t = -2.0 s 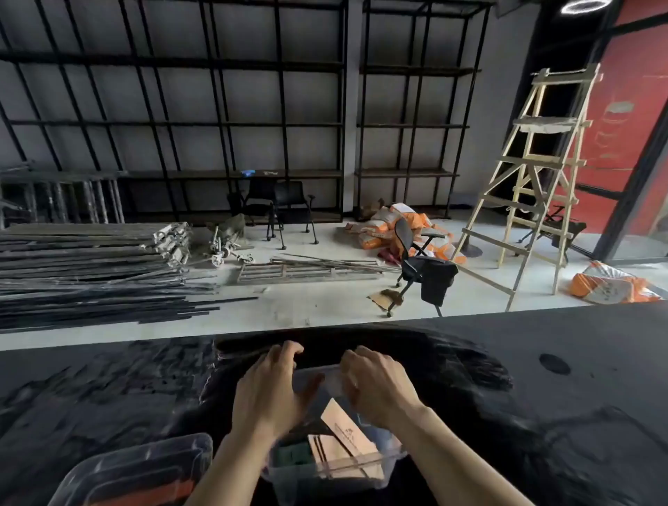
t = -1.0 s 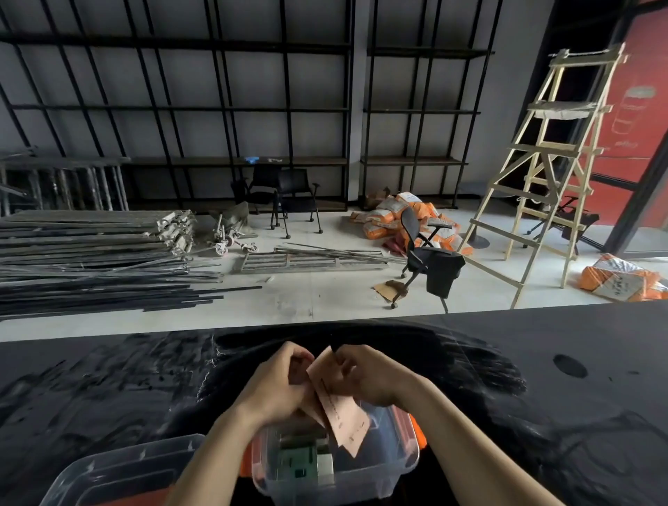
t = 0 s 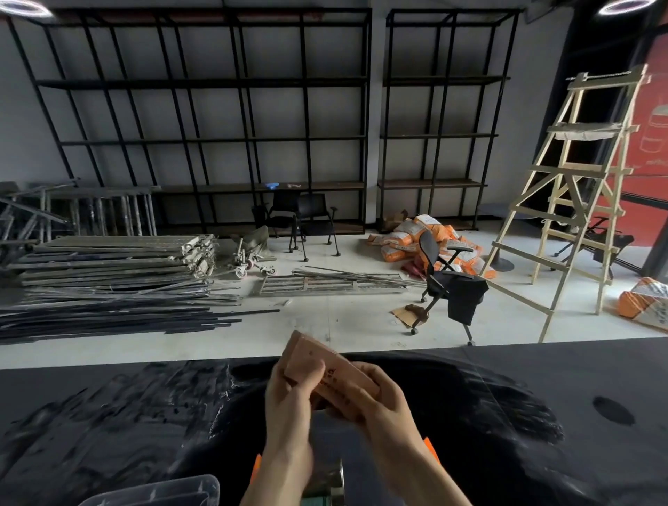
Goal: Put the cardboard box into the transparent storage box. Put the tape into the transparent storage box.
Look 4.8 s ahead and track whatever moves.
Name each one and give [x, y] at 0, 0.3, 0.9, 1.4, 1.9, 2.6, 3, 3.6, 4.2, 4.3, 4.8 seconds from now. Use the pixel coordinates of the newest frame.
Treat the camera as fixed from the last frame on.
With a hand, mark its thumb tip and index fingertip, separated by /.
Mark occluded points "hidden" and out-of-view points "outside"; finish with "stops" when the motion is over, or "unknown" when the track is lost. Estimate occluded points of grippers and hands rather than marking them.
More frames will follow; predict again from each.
stack of flat brown cardboard pieces: [329, 376] [337, 375] [333, 391] [343, 387] [351, 407] [373, 436] [377, 477] [388, 496] [394, 505] outside outside
left hand: [322, 368]/[314, 360] [318, 343]/[319, 353] [309, 344]/[301, 331] [340, 352]/[334, 356] [354, 376]/[346, 359] [367, 434]/[365, 425] [367, 461]/[366, 460] [377, 495]/[371, 493] [365, 493]/[384, 475] [367, 502]/[381, 474] outside/[386, 472]
right hand: [341, 386]/[341, 376] [349, 376]/[343, 362] [325, 413]/[336, 405] [329, 394]/[323, 388] [356, 397]/[341, 381] [388, 433]/[385, 420] [407, 448]/[404, 435] [408, 439]/[406, 434] [455, 430]/[441, 418] [441, 453]/[444, 426] [424, 490]/[440, 439]

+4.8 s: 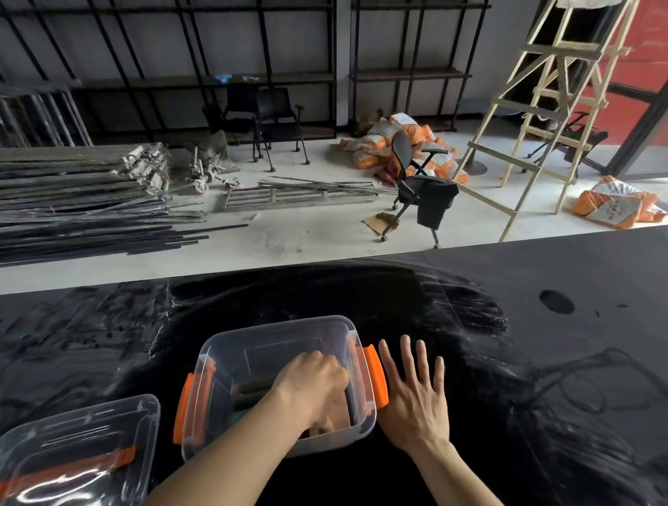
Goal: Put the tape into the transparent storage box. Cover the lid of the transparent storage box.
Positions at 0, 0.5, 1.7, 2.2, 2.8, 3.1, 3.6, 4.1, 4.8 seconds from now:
clear lid with orange handle: [69, 469] [69, 469] [69, 469] [69, 469] [69, 469] [69, 469] [82, 469] [79, 437] [212, 249]
stack of flat brown cardboard pieces: [336, 410] [331, 405] [316, 400] [318, 390] stops
green bottle with white cap: [238, 419] [238, 419] [238, 419] [239, 436] [229, 434] [154, 454] [242, 412] stops
small metal can: [253, 394] [253, 394] [237, 381] [242, 364] stops
left hand: [323, 408]/[330, 375] [317, 420]/[320, 377] [236, 383]/[251, 373] [232, 358]/[217, 319] [223, 354]/[213, 317] [143, 371]/[131, 335] outside outside [74, 272]/[88, 257]
right hand: [369, 385]/[388, 340] [367, 387]/[388, 341] [307, 405]/[308, 418] [271, 398]/[275, 417] [244, 402]/[241, 419] [163, 411]/[166, 428] [52, 452]/[80, 431] [92, 414]/[115, 408] [291, 256]/[288, 227]

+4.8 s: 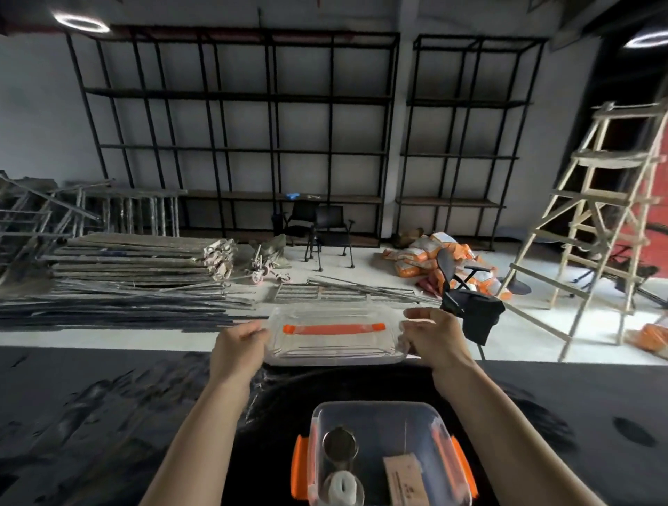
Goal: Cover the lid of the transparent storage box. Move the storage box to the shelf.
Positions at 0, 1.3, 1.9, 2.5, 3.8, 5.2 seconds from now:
transparent storage box with orange latches: [381, 459] [381, 459] [381, 442] [381, 436] [509, 453] hidden
clear lid with orange handle: [334, 332] [385, 450] [381, 414] [381, 409] [513, 422] hidden
stack of flat brown cardboard pieces: [406, 482] [406, 482] [406, 482] [406, 482] [534, 476] hidden
green bottle with white cap: [342, 489] [342, 489] [342, 489] [342, 489] [469, 452] hidden
small metal can: [340, 447] [340, 447] [340, 447] [340, 447] [467, 407] hidden
left hand: [263, 334]/[269, 326] [329, 427]/[312, 420] [332, 391]/[298, 398] [328, 388]/[316, 385] [476, 397]/[438, 364] unknown
right hand: [403, 343]/[401, 321] [436, 416]/[441, 427] [427, 388]/[453, 400] [436, 391]/[440, 403] [570, 419]/[580, 406] unknown

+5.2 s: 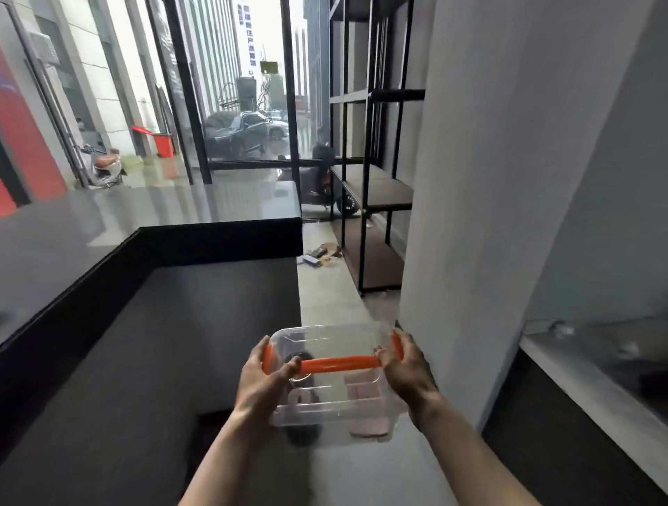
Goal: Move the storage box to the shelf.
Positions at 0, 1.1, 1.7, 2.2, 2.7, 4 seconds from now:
transparent storage box with orange latches: [336, 392] [358, 247] [360, 198] [331, 186] [314, 173] [375, 167]
clear lid with orange handle: [336, 366] [358, 229] [360, 186] [330, 176] [314, 165] [374, 158]
stack of flat brown cardboard pieces: [366, 403] [371, 248] [370, 195] [339, 181] [321, 167] [377, 169]
green bottle with white cap: [303, 410] [340, 247] [349, 195] [325, 179] [309, 165] [371, 168]
small metal can: [301, 370] [340, 228] [349, 181] [323, 169] [308, 157] [375, 161]
left hand: [303, 361]/[271, 336] [343, 220]/[328, 213] [349, 179]/[335, 176] [322, 172]/[310, 171] [307, 162]/[296, 161] [370, 150]/[371, 155]
right hand: [379, 343]/[391, 325] [380, 222]/[390, 219] [374, 179]/[379, 176] [341, 170]/[345, 168] [322, 161]/[327, 160] [381, 159]/[386, 162]

